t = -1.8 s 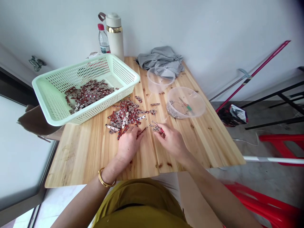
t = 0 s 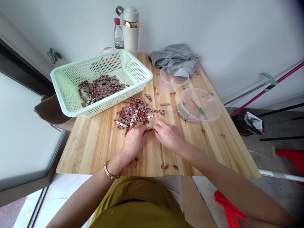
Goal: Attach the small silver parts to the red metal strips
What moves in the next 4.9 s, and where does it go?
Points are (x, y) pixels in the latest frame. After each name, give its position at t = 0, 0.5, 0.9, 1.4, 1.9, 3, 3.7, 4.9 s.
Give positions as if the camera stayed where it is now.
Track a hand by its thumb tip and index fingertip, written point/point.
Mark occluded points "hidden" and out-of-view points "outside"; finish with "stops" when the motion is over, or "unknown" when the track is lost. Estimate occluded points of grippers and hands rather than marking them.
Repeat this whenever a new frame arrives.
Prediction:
small red-handled screwdriver: (153, 129) (151, 129) (160, 132) (157, 133) (165, 132) (161, 119) (155, 130) (155, 134)
right hand: (157, 129)/(156, 132) (155, 132)/(152, 133) (162, 134)/(157, 129) (159, 136)/(155, 132) (164, 133)/(158, 131) (163, 121)/(162, 122) (153, 130)/(151, 132) (157, 136)/(153, 134)

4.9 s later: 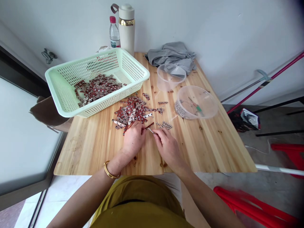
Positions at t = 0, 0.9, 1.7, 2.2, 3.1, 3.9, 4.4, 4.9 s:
small red-handled screwdriver: (153, 133) (152, 132) (168, 128) (174, 126) (156, 121) (151, 130) (153, 138) (155, 133)
red metal strip: (149, 127) (150, 127) (99, 93) hidden hidden hidden hidden hidden
left hand: (142, 129)/(145, 131) (143, 129)/(145, 131) (108, 90)/(109, 85) (140, 118)/(142, 118) (148, 131)/(152, 131) (145, 128)/(147, 131) stops
right hand: (156, 135)/(151, 133) (154, 134)/(149, 133) (166, 128)/(162, 126) (170, 125)/(167, 126) (165, 124)/(161, 127) (154, 130)/(151, 133) (155, 139)/(148, 130) (156, 136)/(152, 133)

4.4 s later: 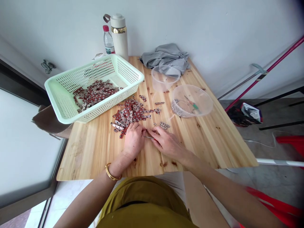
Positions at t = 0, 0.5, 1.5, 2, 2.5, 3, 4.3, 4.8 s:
small red-handled screwdriver: (151, 138) (154, 133) (153, 135) (155, 135) (155, 134) (167, 127) (157, 123) (153, 125)
left hand: (143, 130)/(145, 132) (143, 130)/(145, 133) (143, 130)/(145, 133) (143, 130)/(145, 133) (144, 131)/(146, 134) (132, 111)/(136, 107) (140, 134)/(142, 135) (142, 131)/(144, 132)
right hand: (153, 139)/(147, 131) (155, 136)/(150, 133) (155, 136)/(149, 135) (156, 135)/(150, 134) (155, 135)/(150, 134) (163, 126)/(161, 125) (155, 123)/(155, 126) (152, 126)/(152, 128)

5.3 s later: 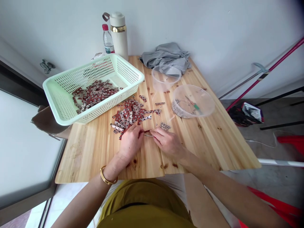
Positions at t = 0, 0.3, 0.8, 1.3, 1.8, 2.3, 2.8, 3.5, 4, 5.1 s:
small red-handled screwdriver: (150, 136) (163, 122) (157, 134) (155, 132) (157, 133) (155, 133) (158, 123) (152, 129) (148, 133) (159, 132)
right hand: (154, 137)/(149, 134) (159, 123)/(159, 125) (158, 135)/(155, 135) (157, 134)/(154, 134) (157, 134)/(154, 134) (157, 135)/(154, 136) (159, 124)/(158, 126) (150, 129)/(149, 132) (152, 135)/(146, 127) (160, 135)/(156, 135)

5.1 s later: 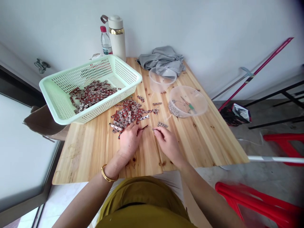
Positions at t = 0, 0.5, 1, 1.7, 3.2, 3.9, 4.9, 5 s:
small red-handled screwdriver: (158, 131) hidden hidden (160, 129) (148, 134) (146, 133) (164, 132) (164, 134)
red metal strip: (143, 128) (144, 129) (144, 129) (145, 128) (144, 128) (144, 127) (102, 99) hidden
left hand: (141, 130)/(142, 130) (141, 130)/(142, 132) (139, 131)/(142, 130) (139, 130)/(142, 130) (138, 131)/(140, 133) (138, 130)/(140, 132) (109, 98)/(112, 97) (108, 96)/(110, 93)

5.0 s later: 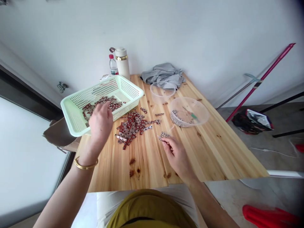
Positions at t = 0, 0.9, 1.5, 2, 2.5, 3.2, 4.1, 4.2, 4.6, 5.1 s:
small red-handled screwdriver: (166, 143) (174, 140) (167, 140) (161, 144) (169, 143) (159, 140) (157, 141) (157, 142) (162, 143) (160, 143)
left hand: (113, 110)/(115, 108) (144, 143)/(145, 145) (150, 143)/(153, 144) (151, 142)/(152, 143) (151, 142)/(152, 143) (150, 142)/(152, 143) (150, 144)/(154, 141) (150, 143)/(154, 142) (149, 143)/(151, 144) (148, 142)/(150, 143)
right hand: (165, 142)/(161, 140) (171, 139)/(170, 140) (164, 138)/(163, 141) (160, 143)/(158, 146) (166, 142)/(162, 140) (157, 140)/(157, 143) (156, 141)/(155, 144) (156, 142)/(155, 145) (158, 143)/(155, 140) (162, 145)/(156, 142)

